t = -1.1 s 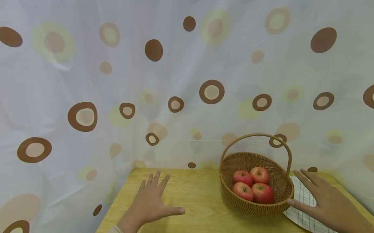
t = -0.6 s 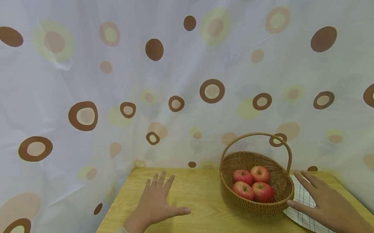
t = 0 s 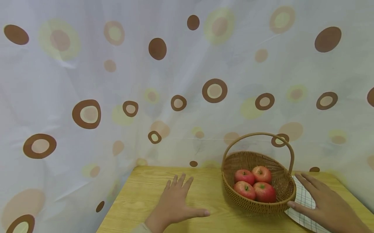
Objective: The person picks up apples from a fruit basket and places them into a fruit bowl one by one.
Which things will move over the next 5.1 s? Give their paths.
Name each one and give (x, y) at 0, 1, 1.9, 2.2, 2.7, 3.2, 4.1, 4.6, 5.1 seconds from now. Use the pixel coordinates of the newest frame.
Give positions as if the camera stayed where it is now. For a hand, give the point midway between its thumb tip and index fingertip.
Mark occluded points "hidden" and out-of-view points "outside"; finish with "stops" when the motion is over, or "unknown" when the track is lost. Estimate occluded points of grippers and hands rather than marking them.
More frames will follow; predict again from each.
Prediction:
left hand: (204, 190) (232, 194) (241, 184) (242, 181) (241, 180) (243, 183) (242, 188) (241, 189) (239, 190)
right hand: (292, 183) (286, 186) (281, 185) (281, 184) (282, 184) (282, 185) (282, 190) (281, 193) (278, 194)

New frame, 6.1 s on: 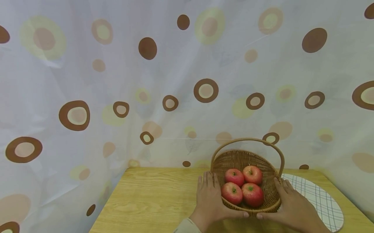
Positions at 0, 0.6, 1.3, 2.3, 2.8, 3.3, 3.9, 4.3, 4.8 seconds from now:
wicker basket with red apples: (246, 183) (245, 182) (242, 184) (236, 189) (226, 194) (217, 200) (204, 205) (196, 208) (188, 209)
left hand: (232, 188) (231, 188) (228, 191) (222, 196) (212, 200) (199, 208) (184, 210) (176, 213) (167, 212)
right hand: (269, 192) (268, 191) (266, 193) (259, 198) (249, 202) (243, 209) (234, 214) (226, 216) (219, 217)

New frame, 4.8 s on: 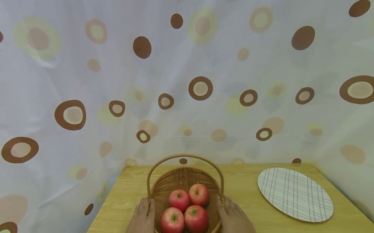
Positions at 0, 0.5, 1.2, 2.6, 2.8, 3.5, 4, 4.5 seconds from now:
left hand: (164, 208) (166, 210) (166, 207) (185, 209) (199, 208) (249, 211) (267, 214) (278, 214)
right hand: (216, 210) (214, 211) (217, 210) (220, 204) (225, 197) (253, 190) (268, 190) (283, 191)

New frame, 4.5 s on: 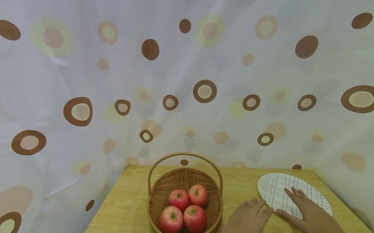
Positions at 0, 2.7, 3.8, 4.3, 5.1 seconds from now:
left hand: (277, 217) (288, 212) (284, 201) (284, 204) (287, 202)

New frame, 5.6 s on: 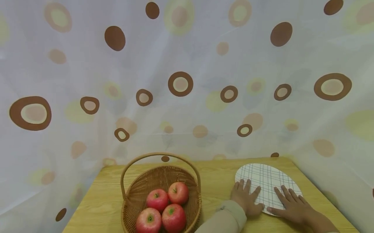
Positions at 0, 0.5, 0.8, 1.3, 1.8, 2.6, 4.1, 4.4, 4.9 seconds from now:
white grid-patterned plate: (269, 190) (265, 191) (263, 192) (261, 194) (255, 196) (248, 200) (241, 207) (240, 208) (238, 210)
left hand: (264, 192) (260, 194) (259, 195) (257, 196) (252, 199) (245, 204) unknown
right hand: (273, 194) (270, 196) (269, 196) (266, 198) (261, 199) (255, 203) (248, 208) (247, 207) (245, 213)

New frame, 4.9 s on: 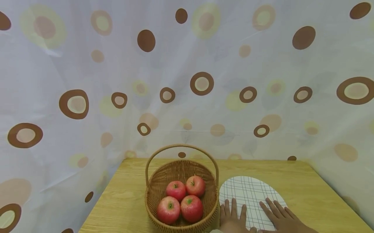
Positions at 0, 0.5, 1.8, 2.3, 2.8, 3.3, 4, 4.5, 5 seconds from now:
left hand: (252, 213) (251, 216) (256, 216) (242, 202) (207, 192) (191, 190) (177, 189) (174, 190) (170, 192)
right hand: (260, 212) (257, 216) (256, 203) (250, 195) (241, 194) (234, 193) (221, 193) (210, 194) (205, 196)

